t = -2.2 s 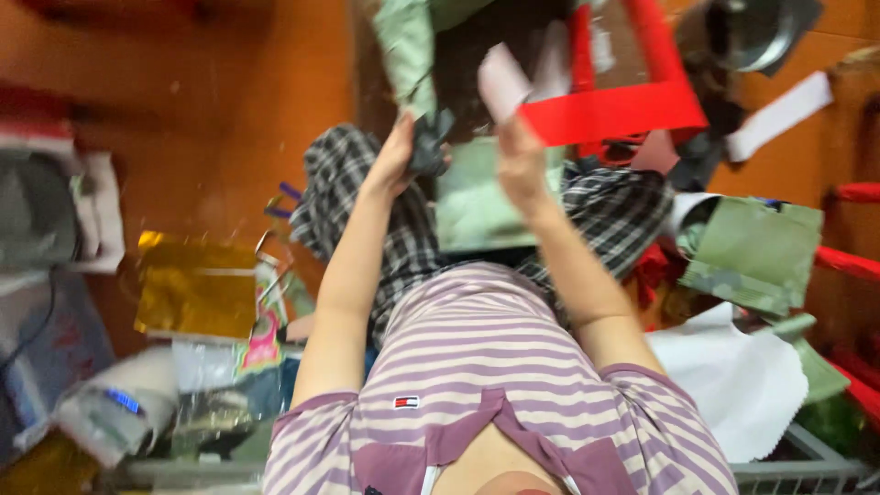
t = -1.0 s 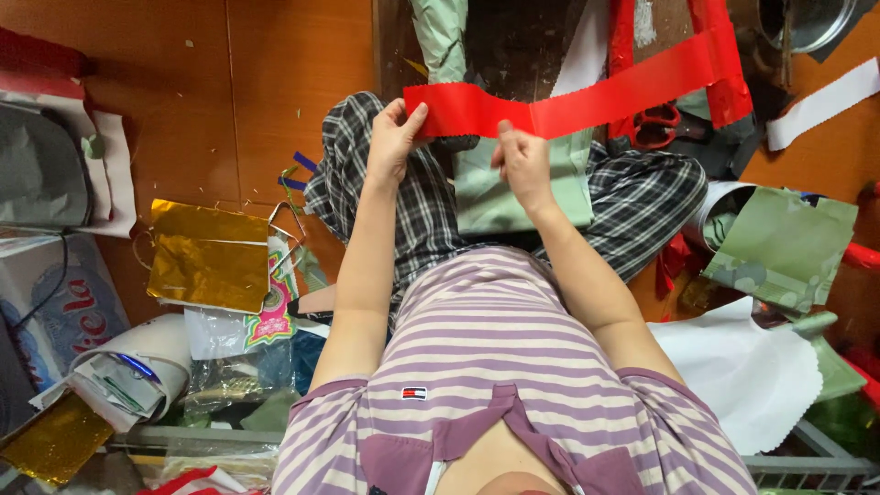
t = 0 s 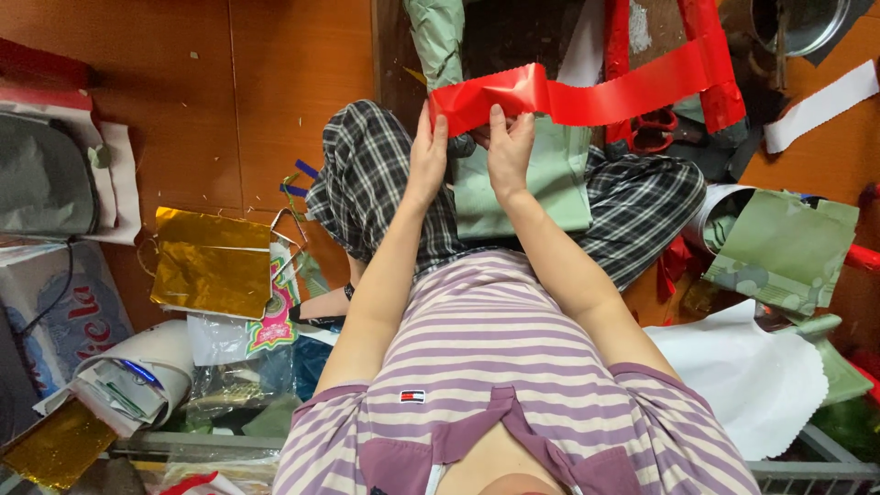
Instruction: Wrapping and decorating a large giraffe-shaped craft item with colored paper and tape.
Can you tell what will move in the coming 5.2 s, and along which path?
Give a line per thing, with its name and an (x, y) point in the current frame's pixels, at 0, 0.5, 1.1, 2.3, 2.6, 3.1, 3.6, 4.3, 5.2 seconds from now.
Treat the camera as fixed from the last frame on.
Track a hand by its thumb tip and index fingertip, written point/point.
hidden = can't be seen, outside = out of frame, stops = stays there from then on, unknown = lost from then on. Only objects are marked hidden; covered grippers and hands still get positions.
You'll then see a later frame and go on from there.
red paper strip with white back: (564, 100) (572, 107) (574, 95) (322, 33) (442, 6) (542, 19) (484, 96) (506, 86) (508, 80)
left hand: (435, 114)/(428, 95) (450, 112)/(458, 99) (460, 117)/(463, 106) (363, 18)/outside (504, 37)/outside (571, 100)/(611, 52) (454, 104)/(447, 77) (459, 113)/(438, 78) (462, 125)/(414, 66)
right hand: (497, 103)/(498, 101) (498, 105)/(501, 101) (439, 103)/(480, 66) (430, 91)/(445, 69) (426, 112)/(440, 89) (495, 93)/(520, 94) (483, 74)/(466, 73) (522, 107)/(516, 105) (438, 54)/(434, 71)

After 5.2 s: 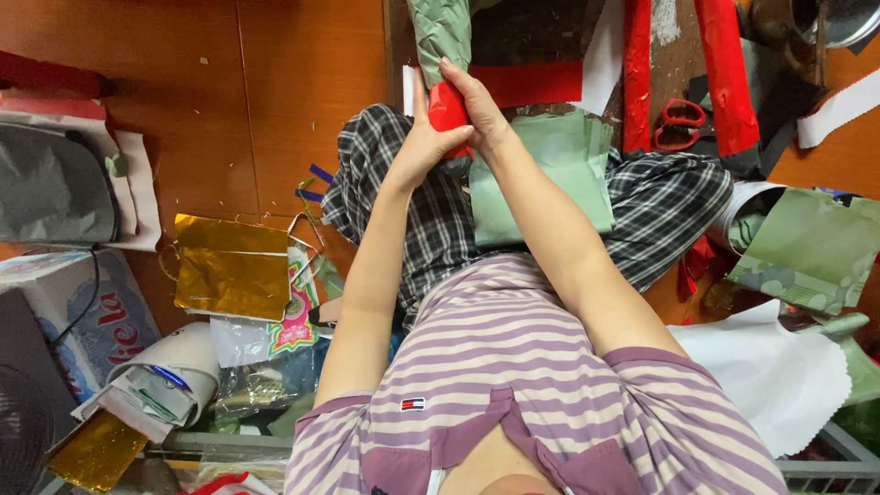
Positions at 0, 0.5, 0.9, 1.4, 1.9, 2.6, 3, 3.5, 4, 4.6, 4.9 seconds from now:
red paper strip with white back: (516, 85) (364, 61) (419, 61) (477, 61) (489, 69) (472, 75) (488, 81) (485, 78) (451, 71) (441, 91) (404, 43)
left hand: (469, 132)/(421, 73) (326, 29)/(235, 19) unknown
right hand: (445, 60)/(441, 77) (447, 60)/(440, 72) (428, 87)/(442, 53) (482, 55)/(467, 52) (493, 97)/(488, 91) (466, 87)/(448, 102) (500, 71)/(497, 64) (506, 70)/(504, 64) unknown

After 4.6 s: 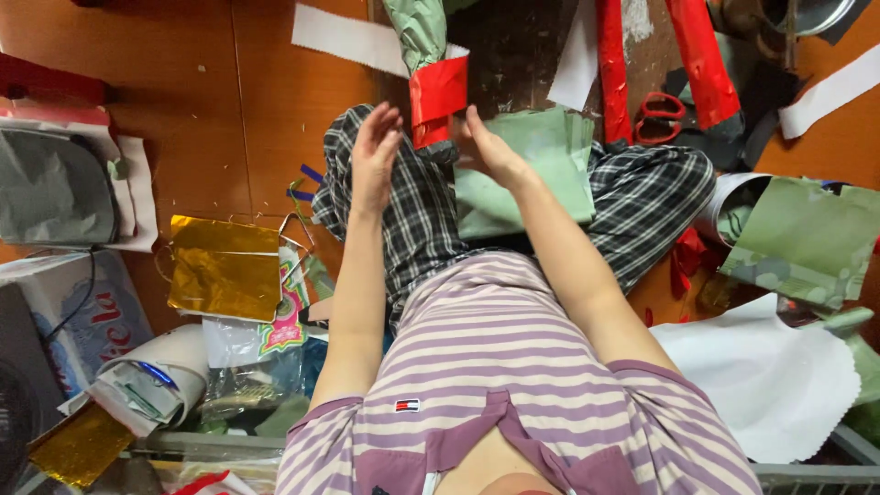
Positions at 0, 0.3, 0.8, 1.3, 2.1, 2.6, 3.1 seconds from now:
red paper strip with white back: (437, 85) (402, 35) (419, 58) (363, 65) (477, 61) (439, 66) (439, 66)
crumpled black paper: (440, 153) (440, 153) (440, 153) (440, 153) (427, 121) (429, 141) (479, 170)
left hand: (395, 134)/(387, 109) (417, 109)/(395, 86) (407, 137)/(405, 122) (391, 119)/(406, 112) (402, 125)/(405, 108) (436, 167)/(421, 160) (486, 219)/(487, 194)
right hand: (479, 97)/(453, 118) (385, 106)/(377, 104) (482, 106)/(437, 119) (435, 83)/(426, 65) (558, 63)/(552, 66) (558, 88)/(562, 80) (516, 110)/(521, 83)

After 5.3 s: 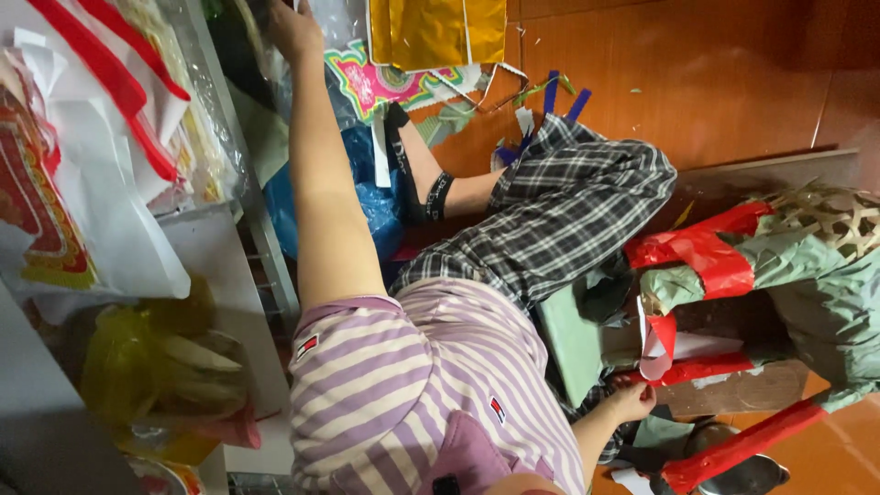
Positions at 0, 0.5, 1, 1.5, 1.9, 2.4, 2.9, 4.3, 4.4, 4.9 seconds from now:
red paper strip with white back: (701, 264) (701, 264) (701, 264) (701, 264) (701, 264) (663, 308) (673, 341) (646, 357) stops
smooth white paper sheet: hidden outside (446, 30) (534, 331) (534, 322) (561, 298) (570, 300) (638, 290) stops
left hand: outside outside outside (564, 268)/(551, 272) (572, 273)/(567, 266) (568, 279)/(575, 271) (582, 283)/(593, 273) (650, 263)/(651, 245) (653, 252)/(668, 230) (650, 268)/(672, 247)
right hand: (646, 377)/(653, 379) (657, 357)/(660, 350) (590, 271)/(610, 258) (588, 342)/(597, 304) (622, 314)/(624, 308) (664, 276)/(680, 276) (669, 352)/(676, 358) (645, 326)/(650, 322) (642, 326)/(647, 323) (623, 314)/(628, 314)

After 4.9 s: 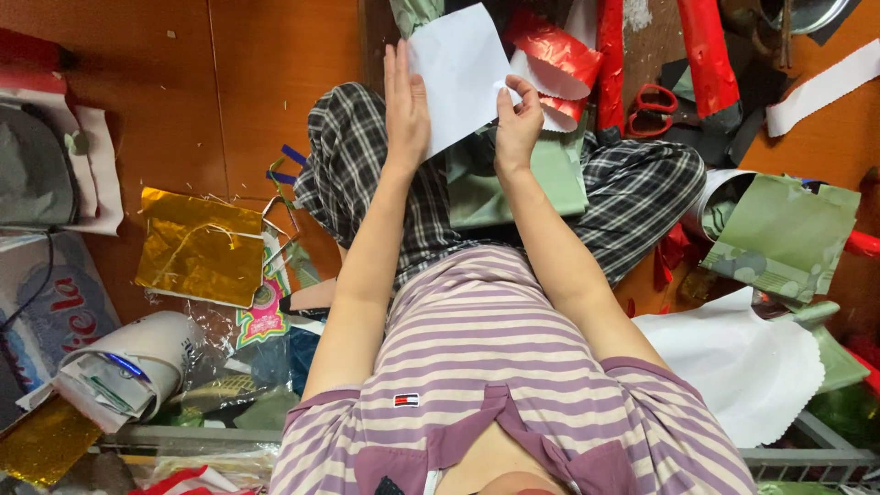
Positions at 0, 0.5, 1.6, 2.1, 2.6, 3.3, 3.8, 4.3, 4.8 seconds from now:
smooth white paper sheet: (457, 76) (460, 78) (505, 91) (548, 105) (577, 74) (565, 30) (564, 30) (548, 25) (545, 25)
blue plastic bag: (303, 353) (303, 353) (303, 353) (303, 353) (303, 353) (316, 352) (317, 365) (344, 341) (347, 336)
left hand: (418, 73)/(402, 38) (386, 95)/(376, 73) (258, 189)/(234, 176) (249, 324)/(238, 325) (262, 334)/(254, 340) (346, 325)/(337, 317) (355, 295)/(330, 294) (347, 345)/(317, 338) (354, 337)/(351, 334)
right hand: (502, 89)/(507, 79) (520, 79)/(514, 88) (556, 100)/(557, 100) (588, 126)/(604, 117) (605, 98)/(619, 87) (594, 67)/(610, 52) (594, 69)/(602, 55) (578, 63)/(579, 52) (576, 64)/(581, 52)

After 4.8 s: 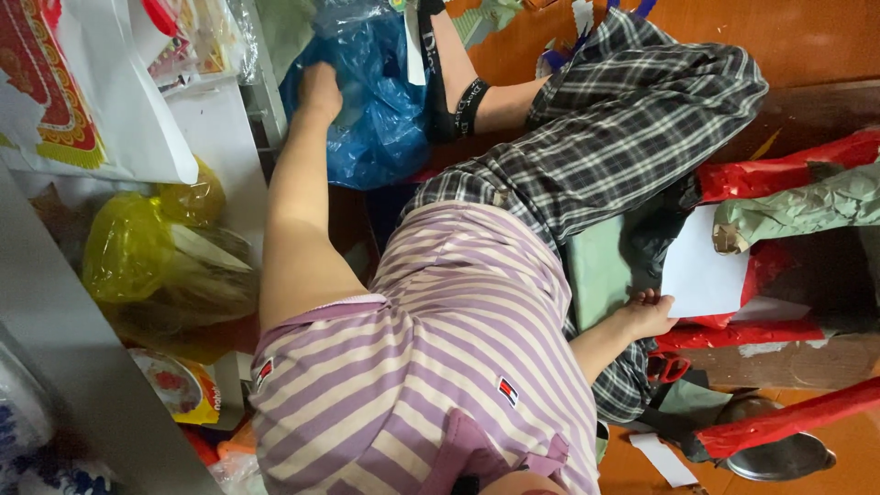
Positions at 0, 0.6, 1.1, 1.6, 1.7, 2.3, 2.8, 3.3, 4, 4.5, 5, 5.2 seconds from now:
smooth white paper sheet: (705, 265) (705, 268) (713, 267) (717, 260) (715, 262) (706, 252) (710, 247) (716, 246) (713, 250) (682, 258) (723, 257) (723, 257)
creased white paper sheet: hidden hidden hidden hidden hidden hidden hidden (344, 65) (357, 64) (458, 19) (696, 160) (699, 189)
blue plastic bag: (369, 110) (369, 102) (375, 98) (374, 100) (371, 105) (362, 102) (373, 103) (378, 92) (389, 110) stops
left hand: (334, 89)/(334, 82) (366, 118)/(359, 104) (353, 89)/(349, 82) (309, 107)/(316, 100) (308, 119)/(304, 114) (313, 113)/(314, 115) (333, 91)/(322, 89) (341, 56)/(334, 51) (338, 52)/(336, 39) outside (727, 134)/(738, 144) (810, 154)/(800, 166)
right hand: (671, 296)/(679, 295) (672, 296)/(679, 294) (681, 295)/(683, 295) (685, 288)/(684, 288) (685, 288)/(682, 289) (675, 278)/(674, 278) (675, 273)/(681, 270) (684, 273)/(685, 271) (684, 275)/(682, 272) (656, 286)/(668, 290) (688, 245)/(779, 235) (692, 222)/(680, 230)

